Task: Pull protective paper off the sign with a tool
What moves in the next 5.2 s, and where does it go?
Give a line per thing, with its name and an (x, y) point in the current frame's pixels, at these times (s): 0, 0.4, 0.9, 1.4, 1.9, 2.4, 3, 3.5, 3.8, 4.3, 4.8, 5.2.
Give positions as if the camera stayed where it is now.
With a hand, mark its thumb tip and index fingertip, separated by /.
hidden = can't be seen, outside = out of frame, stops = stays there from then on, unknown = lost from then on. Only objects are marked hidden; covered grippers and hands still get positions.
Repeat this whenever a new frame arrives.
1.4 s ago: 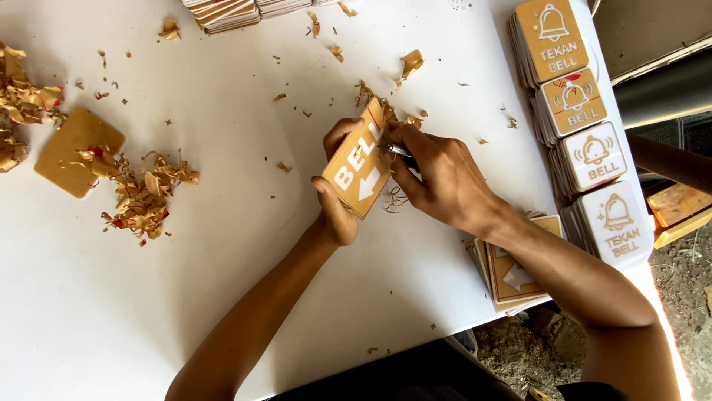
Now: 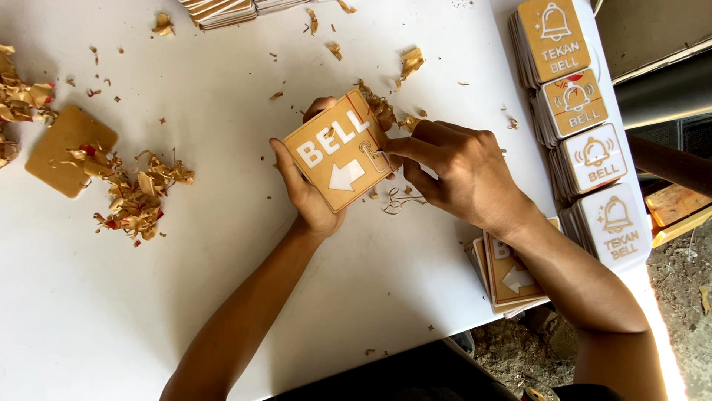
slim metal craft knife: hidden (457, 153) (448, 159) (443, 160) (443, 160) (446, 156) (450, 152) (449, 150) (447, 152) (437, 161) (422, 152) (410, 144)
right hand: (409, 161)/(386, 146) (405, 165)/(386, 151) (402, 165)/(391, 162) (402, 167)/(386, 156) (400, 164)/(377, 147) (417, 142)/(390, 125) (406, 165)/(382, 146) (407, 164)/(381, 149) (409, 167)/(383, 151) (401, 170)/(381, 160) (391, 170)/(368, 147) (406, 145)/(383, 124)

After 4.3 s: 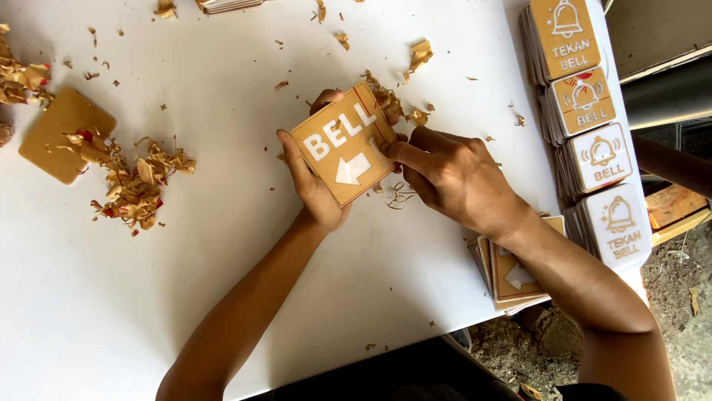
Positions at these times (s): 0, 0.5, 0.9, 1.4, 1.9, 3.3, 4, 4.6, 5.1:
square BELL arrow sign with tan paper: (346, 145) (340, 143) (344, 144) (338, 143) (336, 143) (344, 141) (338, 138) stops
slim metal craft knife: (445, 157) (431, 147) (419, 139) hidden hidden hidden hidden (404, 151) (411, 150)
left hand: (282, 129)/(342, 101) (274, 135)/(333, 103) (274, 135)/(331, 98) (271, 140)/(329, 107) (269, 145)/(328, 106) (278, 132)/(340, 95) (267, 133)/(327, 95) stops
right hand: (408, 165)/(388, 154) (397, 165)/(376, 140) (415, 139)/(393, 117) (402, 160)/(383, 147) (401, 161)/(381, 145) (423, 150)/(381, 123) (423, 159)/(371, 140) (404, 159)/(388, 134) (431, 162)/(378, 135)

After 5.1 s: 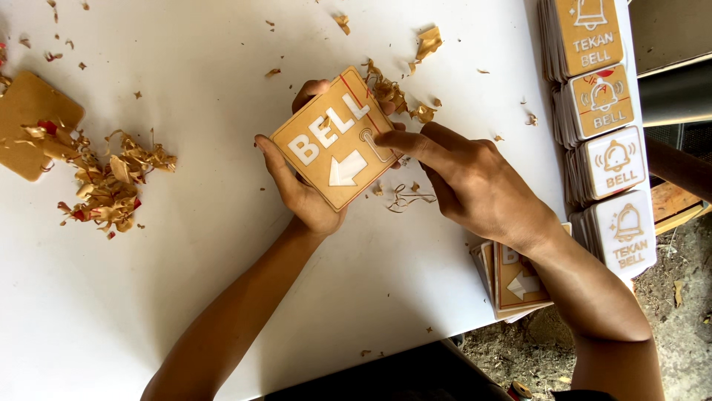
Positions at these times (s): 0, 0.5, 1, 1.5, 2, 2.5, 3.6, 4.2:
left hand: (257, 133)/(328, 91) (260, 134)/(326, 94) (257, 136)/(322, 94) (255, 145)/(321, 102) (251, 147)/(314, 98) (256, 147)/(317, 102) (268, 142)/(333, 97) (266, 141)/(333, 96)
right hand: (438, 167)/(381, 138) (408, 161)/(401, 131) (412, 162)/(393, 151) (410, 170)/(388, 154) (404, 168)/(385, 151) (416, 146)/(398, 113) (436, 153)/(398, 110) (406, 161)/(380, 143)

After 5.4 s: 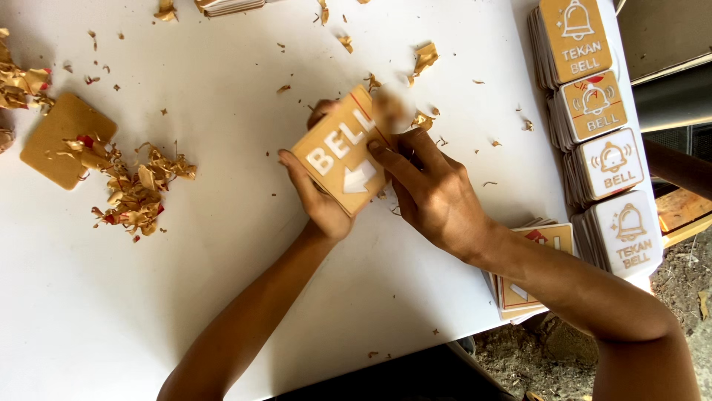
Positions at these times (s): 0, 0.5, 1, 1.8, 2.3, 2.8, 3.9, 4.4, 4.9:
square BELL arrow sign with tan paper: (344, 150) (356, 152) (360, 147) (365, 153) (359, 153) (355, 153) (345, 148) (387, 163) (384, 170)
left hand: (280, 154)/(333, 109) (289, 133)/(352, 101) (299, 124)/(357, 81) (299, 130)/(363, 95) (295, 132)/(360, 95) (291, 134)/(356, 94) (276, 139)/(329, 88) (330, 150)/(385, 106) (336, 139)/(377, 95)
right hand: (392, 168)/(378, 150) (410, 163)/(392, 144) (465, 129)/(442, 112) (430, 167)/(409, 148) (415, 173)/(393, 160) (409, 181)/(390, 171) (432, 172)/(407, 157) (399, 179)/(381, 173) (426, 160)/(403, 125)

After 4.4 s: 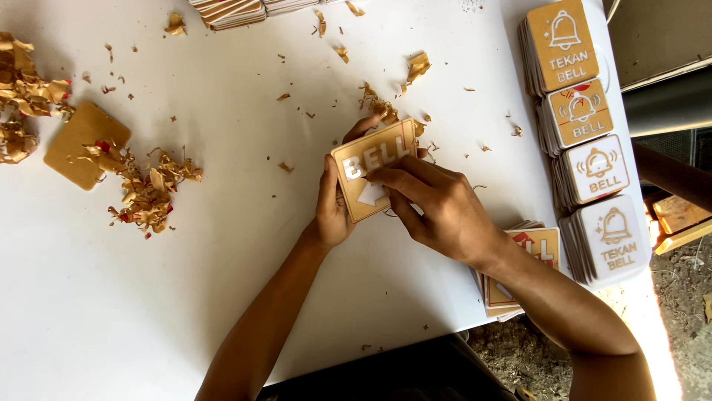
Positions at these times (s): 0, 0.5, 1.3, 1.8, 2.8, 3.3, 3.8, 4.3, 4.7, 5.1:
square BELL arrow sign with tan paper: (375, 169) (374, 176) (375, 173) (374, 176) (385, 186) (386, 179) (329, 142) (373, 179) (376, 176) (359, 162)
slim metal craft knife: hidden (406, 169) (415, 191) (402, 200) hidden hidden (506, 108) (408, 166) hidden hidden
left hand: (323, 157)/(374, 117) (328, 147)/(368, 105) (333, 145)/(386, 121) (331, 148)/(383, 125) (348, 154)/(403, 135) (339, 155)/(402, 132) (269, 136)/(316, 93) (336, 165)/(383, 115) (333, 161)/(392, 123) (305, 148)/(365, 108)
right hand: (386, 185)/(369, 180) (408, 169)/(385, 137) (377, 200)/(363, 199) (370, 201)/(355, 204) (405, 174)/(384, 167) (451, 137)/(438, 118) (507, 123)/(513, 92) (410, 167)/(387, 140) (422, 155)/(406, 140) (442, 141)/(427, 122)

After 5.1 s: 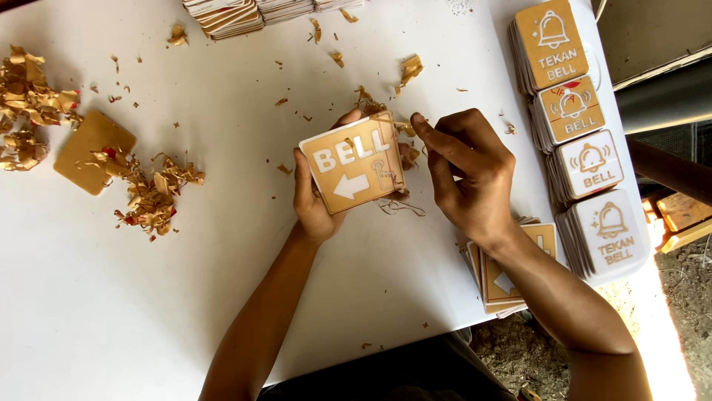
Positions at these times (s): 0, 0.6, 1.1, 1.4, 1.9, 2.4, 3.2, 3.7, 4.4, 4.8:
square BELL arrow sign with tan paper: (353, 162) (318, 141) (310, 140) (325, 146) (335, 152) (319, 144) (315, 141) (322, 144) (332, 150) (330, 148)
slim metal craft knife: hidden hidden hidden (436, 156) hidden hidden (420, 198) (416, 208) (440, 163) (448, 157)
left hand: (300, 149)/(358, 109) (261, 140)/(302, 96) (252, 142)/(288, 98) (267, 143)/(313, 99) (277, 142)/(330, 105) (261, 138)/(304, 97) (258, 144)/(294, 100) (267, 137)/(311, 98) (278, 132)/(330, 96) (274, 134)/(326, 96)
right hand: (432, 140)/(416, 121) (414, 154)/(404, 143) (449, 161)/(442, 150) (424, 155)/(419, 107) (405, 164)/(383, 150) (406, 168)/(385, 159) (382, 211)/(343, 196) (383, 239)/(348, 208) (401, 173)/(384, 169) (402, 172)/(388, 170)

